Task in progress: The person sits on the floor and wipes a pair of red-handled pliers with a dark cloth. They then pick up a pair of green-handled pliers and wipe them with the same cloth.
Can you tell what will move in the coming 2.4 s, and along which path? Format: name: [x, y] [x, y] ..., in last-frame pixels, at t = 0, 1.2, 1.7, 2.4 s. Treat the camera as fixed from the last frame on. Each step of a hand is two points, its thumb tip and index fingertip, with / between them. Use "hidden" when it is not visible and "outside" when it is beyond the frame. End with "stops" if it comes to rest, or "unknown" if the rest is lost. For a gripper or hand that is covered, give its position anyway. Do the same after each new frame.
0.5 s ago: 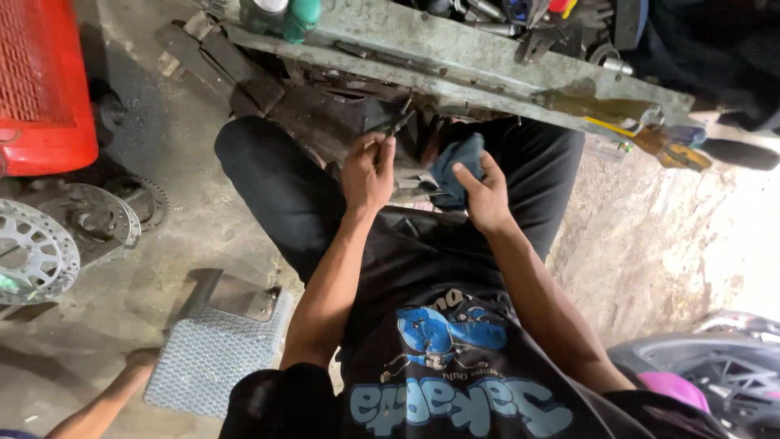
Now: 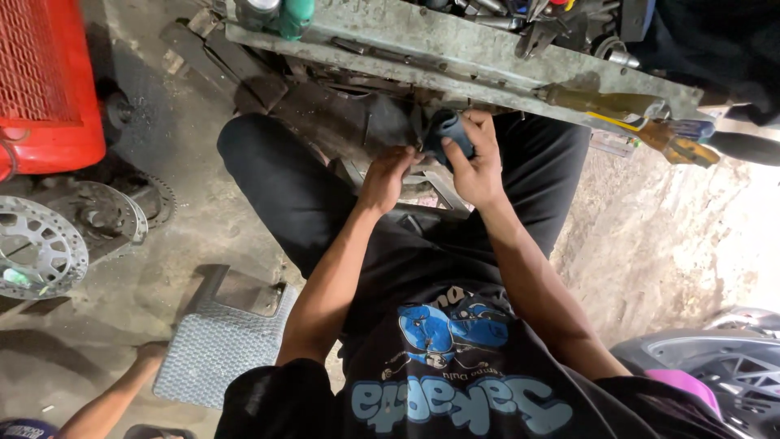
dark blue cloth: [448, 137] [444, 143] [448, 149] [440, 154]
right hand: [448, 141]/[449, 122] [449, 141]/[462, 121] [448, 149]/[456, 122] [436, 151]/[435, 120]

